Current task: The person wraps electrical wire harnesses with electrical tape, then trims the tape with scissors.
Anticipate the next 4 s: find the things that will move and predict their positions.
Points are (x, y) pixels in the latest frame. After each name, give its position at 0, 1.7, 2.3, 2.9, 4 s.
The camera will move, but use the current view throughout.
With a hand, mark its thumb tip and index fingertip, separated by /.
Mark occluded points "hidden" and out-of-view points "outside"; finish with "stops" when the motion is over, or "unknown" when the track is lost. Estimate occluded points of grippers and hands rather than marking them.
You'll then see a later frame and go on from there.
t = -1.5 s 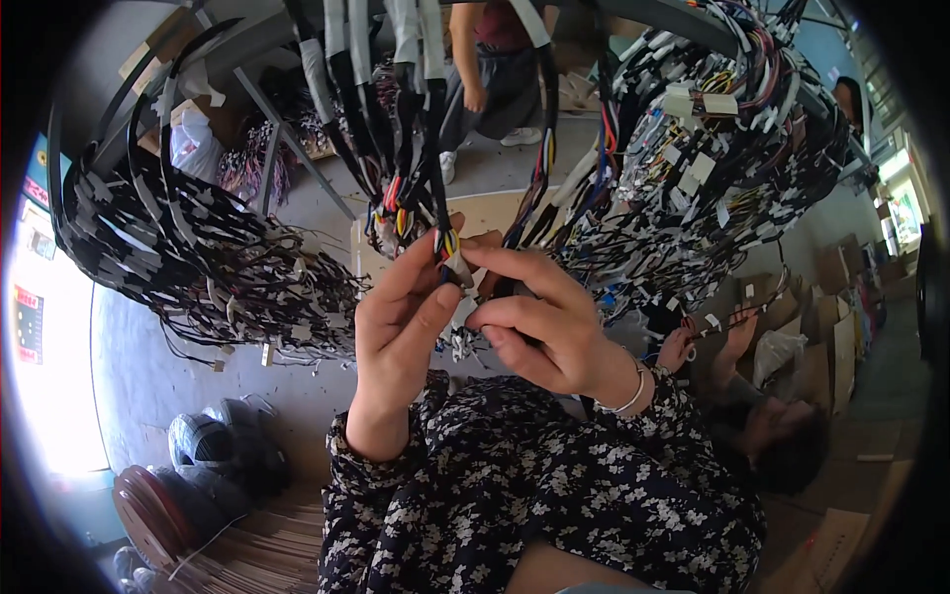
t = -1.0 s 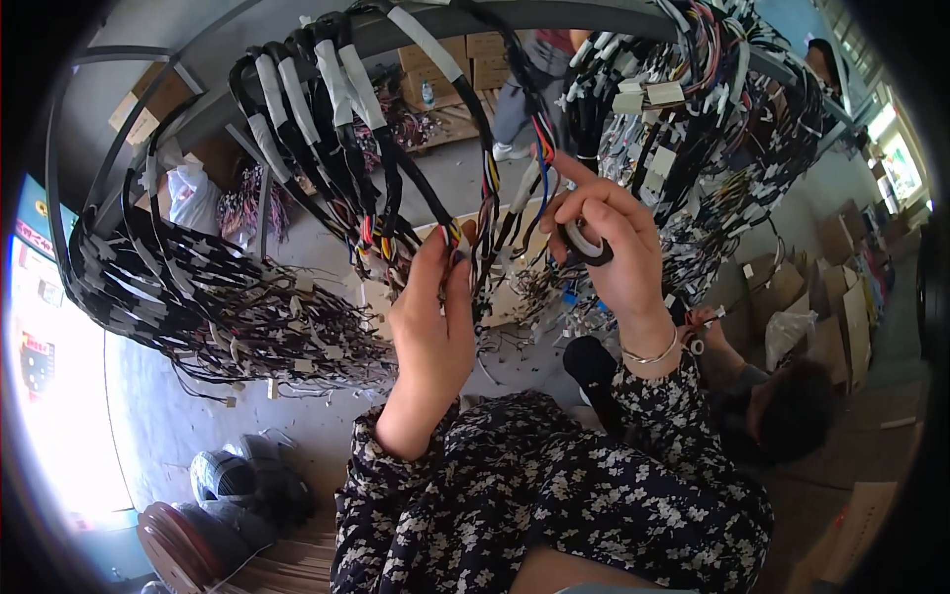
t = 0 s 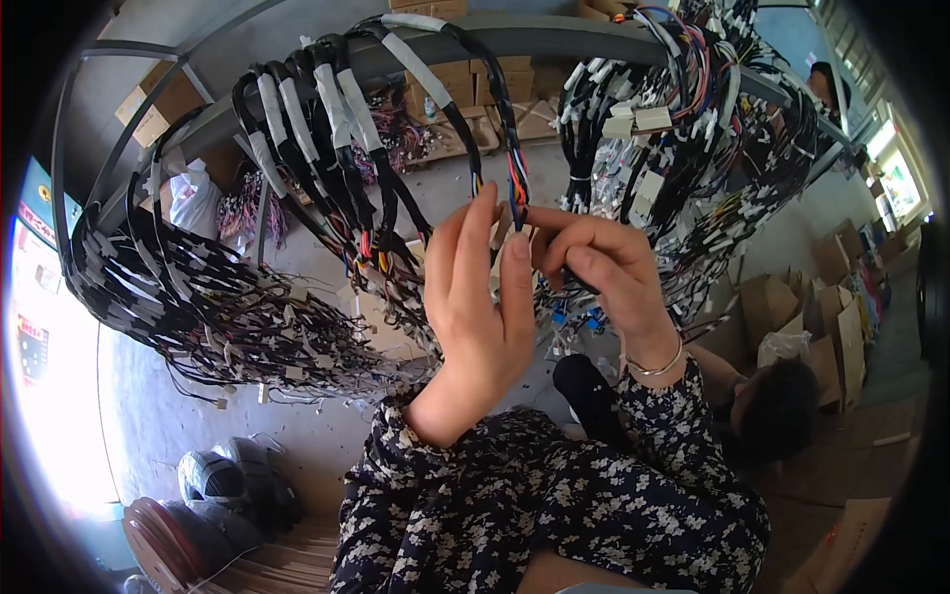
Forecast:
black electrical tape roll: (579, 278) (612, 251) (550, 211) (530, 219) (551, 244)
black harness with red and blue wires: (515, 169) (526, 163) (500, 189) (510, 187) (496, 182)
left hand: (516, 247)/(496, 203) (544, 200)/(519, 165) (501, 244)/(464, 196) (514, 252)/(486, 211) (501, 230)/(488, 211)
right hand: (578, 251)/(552, 266) (592, 296)/(607, 205) (545, 242)/(521, 184) (547, 235)/(499, 190) (534, 275)/(517, 215)

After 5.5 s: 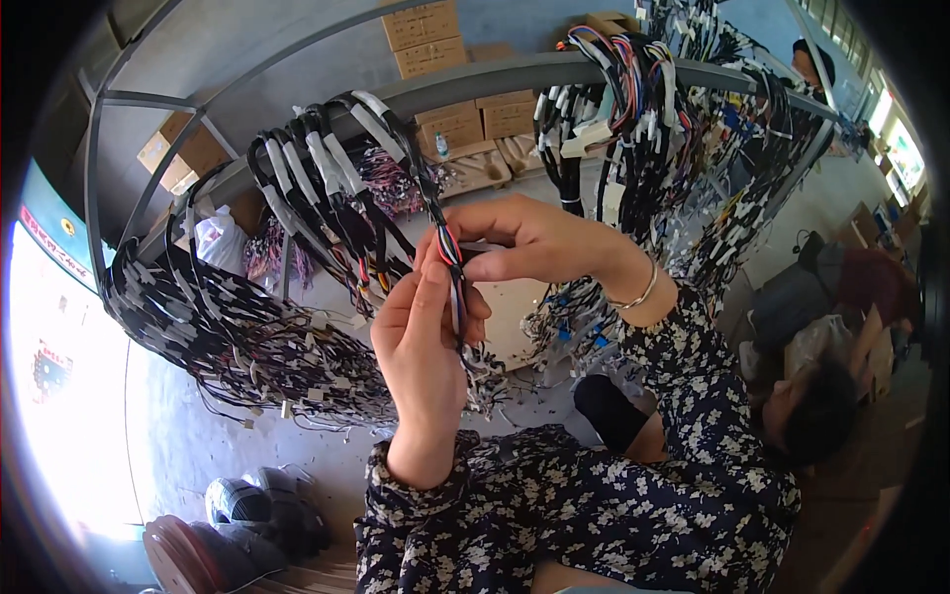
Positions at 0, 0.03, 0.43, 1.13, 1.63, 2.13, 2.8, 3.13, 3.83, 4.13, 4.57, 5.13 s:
black electrical tape roll: (481, 249) (480, 248) (482, 245) (531, 267) (499, 303) (472, 265) hidden hidden (613, 363) hidden hidden hidden
black harness with red and blue wires: (444, 238) (446, 237) (442, 243) (471, 229) (472, 230) (476, 230) (464, 222) (474, 210) (495, 187) stops
left hand: (427, 261)/(456, 262) (434, 264)/(463, 264) (441, 284)/(468, 283) (487, 273)/(479, 256) (500, 279)/(492, 254) (471, 262)/(511, 266) (476, 262)/(495, 263) (481, 266)/(490, 265) (479, 298)/(459, 253) (485, 254)/(453, 212) (444, 227)/(429, 202) (462, 265)/(448, 240)
right hand: (469, 288)/(436, 261) (471, 282)/(440, 262) (460, 270)/(458, 268) (494, 290)/(502, 256) (496, 265)/(494, 273) (527, 185)/(497, 178) (495, 261)/(513, 250) (510, 264)/(522, 260) (619, 341)/(595, 361) (532, 387)/(512, 390) (499, 324)/(472, 327) (509, 223)/(496, 225)

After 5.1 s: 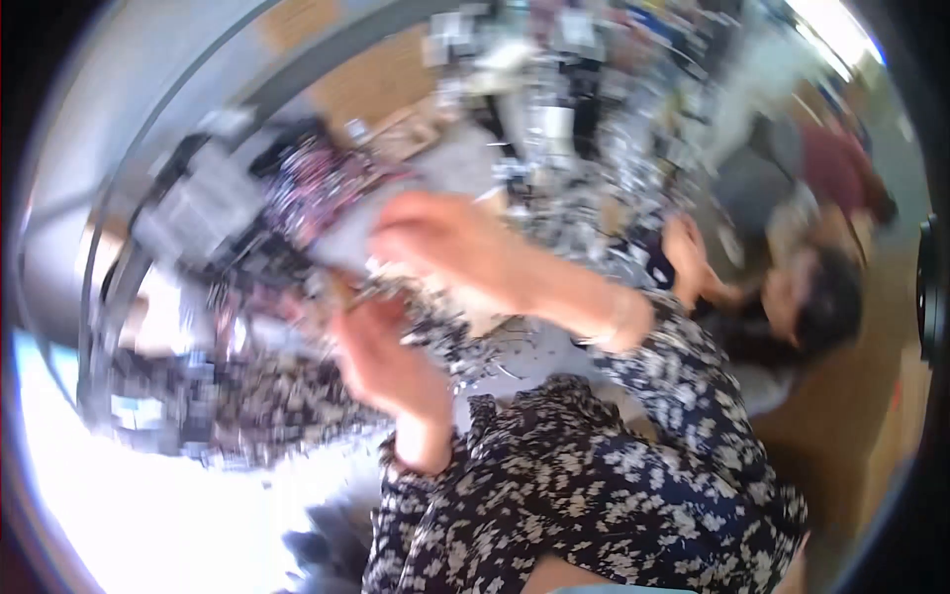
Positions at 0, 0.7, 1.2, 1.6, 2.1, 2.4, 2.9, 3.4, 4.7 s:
black electrical tape roll: hidden (396, 301) (381, 324) (371, 324) (379, 359) (341, 340) (378, 309) (404, 320) hidden
black harness with yellow and blue wires: hidden (386, 297) (386, 307) (370, 310) (365, 278) (351, 275) (356, 288) (361, 288) (349, 302)
left hand: (362, 305)/(339, 282) (367, 372)/(351, 340) (367, 379)/(352, 358) (361, 372)/(346, 348) (394, 322)/(367, 310) (369, 331)/(374, 313) (335, 320)/(365, 322) (375, 333)/(377, 329) (375, 342)/(382, 328)
right hand: (383, 256)/(376, 255) (415, 335)/(368, 284) (400, 349)/(347, 321) (388, 351)/(340, 325) (388, 394)/(371, 335) (349, 355)/(355, 333) (371, 341)/(350, 326) (392, 353)/(380, 312) (361, 350)/(386, 325)

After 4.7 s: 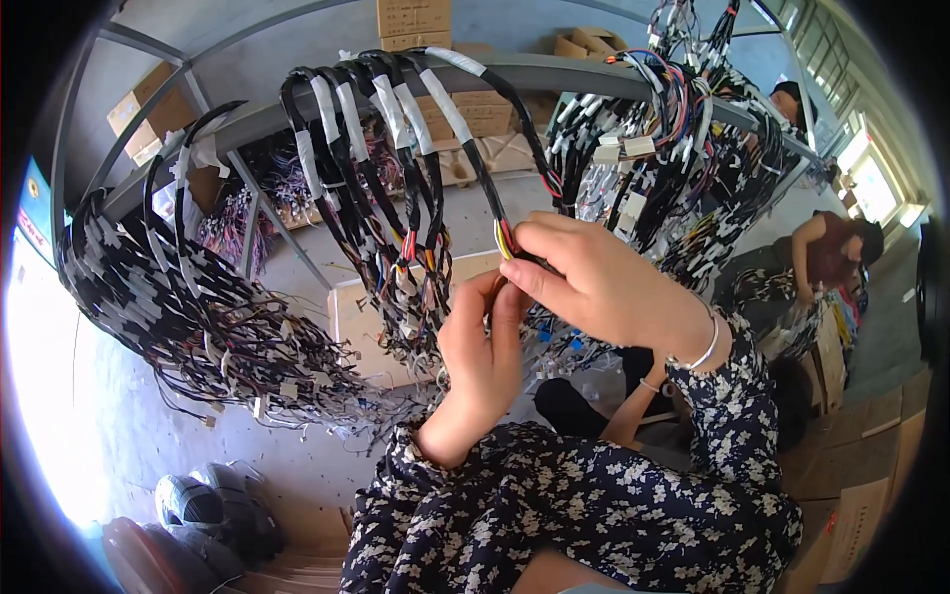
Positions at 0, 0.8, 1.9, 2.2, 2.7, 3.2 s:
black electrical tape roll: hidden (588, 315) (540, 285) (563, 275) (568, 269) (555, 294)
black harness with red and blue wires: (549, 178) (549, 178) (510, 213) (534, 204) (538, 191) (530, 190)
black harness with yellow and blue wires: (503, 238) (498, 220) (490, 218) (514, 210) (518, 199) (500, 208)
black harness with yellow, red and white wires: (442, 238) (442, 238) (442, 238) (442, 238) (424, 267) (432, 303)
black harness with red and orange wires: (410, 245) (410, 245) (462, 231) (494, 217) (502, 205) (464, 232)
left hand: (503, 284)/(507, 277) (372, 331)/(371, 304) (334, 295)/(306, 263) (353, 277)/(318, 251) (446, 256)/(425, 229) (419, 319)/(429, 272)
right hand: (516, 274)/(534, 267) (593, 292)/(566, 280) (550, 228)/(458, 250) (575, 222)/(476, 237) (587, 220)/(492, 209) (572, 248)/(538, 207)

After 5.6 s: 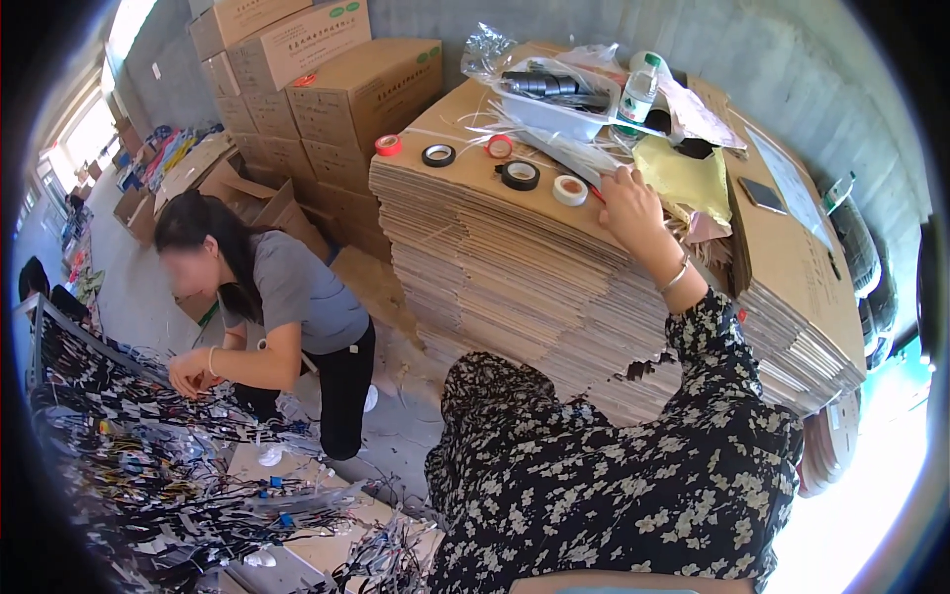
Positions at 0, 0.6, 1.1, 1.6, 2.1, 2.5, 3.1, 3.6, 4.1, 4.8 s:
red-handled scissors: (597, 192) (621, 157) (621, 190) (428, 592) outside outside outside outside outside outside
right hand: (608, 199)/(609, 194) (637, 139)/(630, 146) (651, 178)/(611, 155) (428, 558)/(470, 571) outside outside unknown

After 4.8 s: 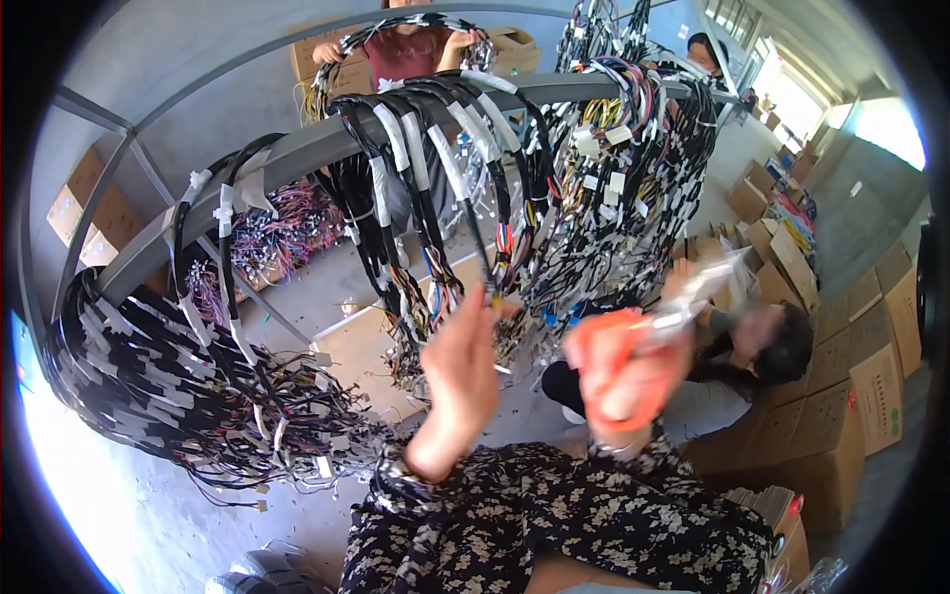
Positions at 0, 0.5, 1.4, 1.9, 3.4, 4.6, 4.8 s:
red-handled scissors: (649, 334) (525, 310) (506, 309) (527, 293) (557, 285) (489, 305) (508, 313)
black harness with yellow, red and white wires: (491, 294) (486, 300) (469, 306) (480, 303) (493, 274) (450, 310) (458, 314)
left hand: (484, 322)/(485, 284) (488, 310)/(473, 297) (450, 300)/(440, 303) (462, 300)/(457, 291) (477, 310)/(468, 295) (441, 332)/(452, 318) (457, 336)/(464, 318)
right hand: (636, 326)/(607, 337) (495, 316)/(520, 283) (470, 325)/(497, 287) (491, 314)/(512, 281) (524, 291)/(547, 271) (477, 312)/(491, 265) (503, 322)/(523, 274)

